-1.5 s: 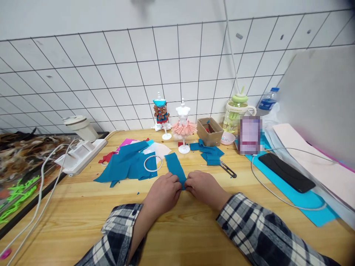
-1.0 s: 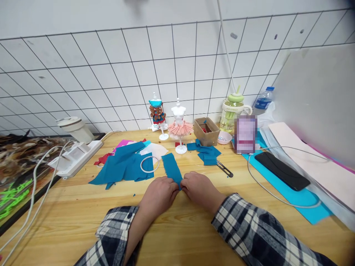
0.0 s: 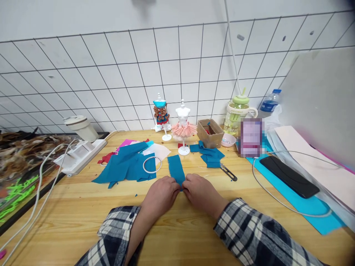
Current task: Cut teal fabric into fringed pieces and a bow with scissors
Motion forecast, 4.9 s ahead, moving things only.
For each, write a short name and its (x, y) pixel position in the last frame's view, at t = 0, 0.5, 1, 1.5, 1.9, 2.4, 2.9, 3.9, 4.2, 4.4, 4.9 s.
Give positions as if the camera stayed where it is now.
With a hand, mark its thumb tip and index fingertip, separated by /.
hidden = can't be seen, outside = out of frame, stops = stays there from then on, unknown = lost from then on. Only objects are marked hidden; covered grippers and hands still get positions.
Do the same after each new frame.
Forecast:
teal fabric strip: (176, 170) (178, 172) (178, 171) (180, 172) (181, 172) (177, 173) (178, 174) (181, 176) (180, 177) stops

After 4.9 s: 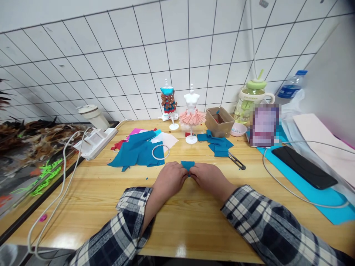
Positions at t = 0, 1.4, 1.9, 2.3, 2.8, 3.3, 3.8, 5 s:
teal fabric strip: (188, 166) (188, 171) (189, 172) (189, 173) (190, 175) (190, 172) hidden (190, 165)
left hand: (187, 175)/(187, 178) (186, 175)/(186, 178) (187, 175)/(187, 176) (187, 175)/(187, 177) (186, 175)/(187, 177) (190, 173)/(191, 172) (186, 172)/(190, 176) (188, 167)/(189, 169)
right hand: (192, 174)/(193, 177) (192, 174)/(193, 176) (192, 173)/(193, 175) (193, 173)/(194, 175) (195, 172)/(195, 175) (192, 171)/(194, 174) (191, 172)/(192, 174) (191, 168)/(192, 170)

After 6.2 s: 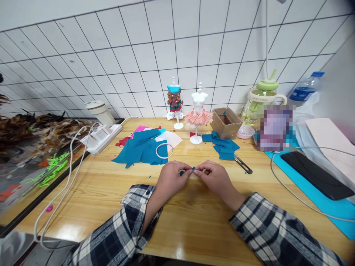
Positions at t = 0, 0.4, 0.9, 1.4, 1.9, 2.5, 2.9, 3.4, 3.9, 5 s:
teal fabric strip: (191, 169) (187, 159) (195, 168) (192, 177) (193, 166) (184, 176) (191, 168) (195, 169) (195, 177) (196, 171)
left hand: (191, 170)/(193, 171) (187, 162)/(188, 160) (193, 169)/(195, 169) (191, 178)/(192, 181) (192, 168)/(193, 169) (189, 178)/(193, 179) (192, 169)/(192, 171) (194, 171)/(195, 173) (197, 173)/(197, 173) (193, 165)/(189, 164)
right hand: (195, 170)/(195, 172) (201, 163)/(197, 162) (200, 171)/(198, 168) (197, 175)/(194, 177) (198, 169)/(197, 168) (198, 179)/(187, 172) (197, 173)/(194, 158) (193, 171)/(194, 168) (196, 169)/(199, 169) (202, 160)/(198, 160)

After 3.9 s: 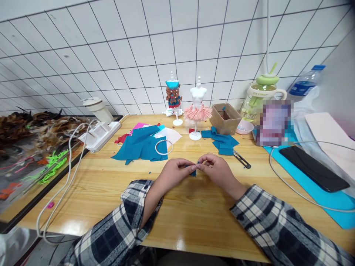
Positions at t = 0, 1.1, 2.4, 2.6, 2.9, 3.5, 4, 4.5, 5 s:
teal fabric strip: (194, 172) (196, 166) (194, 168) (195, 167) (196, 166) (198, 172) (197, 169) (200, 162) (200, 163)
left hand: (197, 168)/(197, 169) (193, 161)/(188, 160) (192, 160)/(188, 153) (192, 160)/(188, 152) (191, 159)/(192, 154) (196, 171)/(196, 171) (196, 166)/(195, 169) (195, 165)/(195, 163) (190, 163)/(190, 163)
right hand: (196, 165)/(198, 165) (201, 155)/(197, 156) (200, 158)/(200, 152) (204, 154)/(201, 152) (199, 159)/(200, 154) (196, 163)/(196, 163) (197, 161)/(198, 161) (202, 155)/(203, 156) (202, 156)/(202, 156)

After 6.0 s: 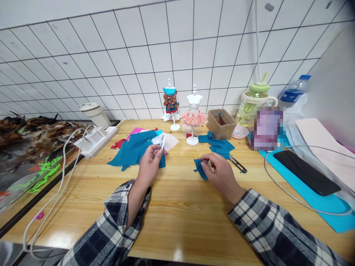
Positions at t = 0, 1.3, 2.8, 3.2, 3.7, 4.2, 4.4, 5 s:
thin white tape roll: (159, 143) (180, 169) (157, 148) (164, 157) stops
left hand: (164, 151)/(163, 150) (190, 180)/(194, 178) (165, 156)/(165, 163) (173, 160)/(174, 161) (191, 177)/(190, 181) (194, 171)/(198, 167) (193, 177)/(197, 170) (192, 175)/(194, 177)
right hand: (203, 163)/(200, 162) (193, 176)/(190, 175) (203, 166)/(203, 170) (194, 169)/(196, 171) (190, 175)/(192, 177) (199, 166)/(197, 164) (196, 169)/(195, 169) (196, 173)/(195, 176)

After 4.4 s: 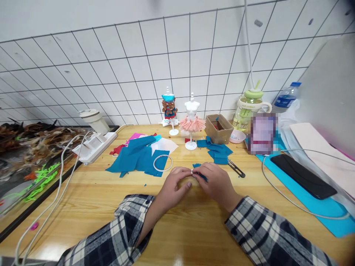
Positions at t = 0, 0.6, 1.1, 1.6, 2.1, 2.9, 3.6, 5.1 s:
left hand: (193, 182)/(196, 175) (191, 180)/(194, 182) (191, 180)/(192, 183) (191, 181)/(192, 183) (190, 177)/(190, 181) (185, 178)/(187, 185) (188, 181)/(191, 186) (190, 180)/(191, 184)
right hand: (195, 174)/(194, 174) (195, 179)/(195, 181) (194, 177)/(193, 181) (195, 179)/(195, 182) (192, 178)/(189, 179) (190, 181)/(188, 184) (193, 180)/(192, 182) (193, 180)/(191, 180)

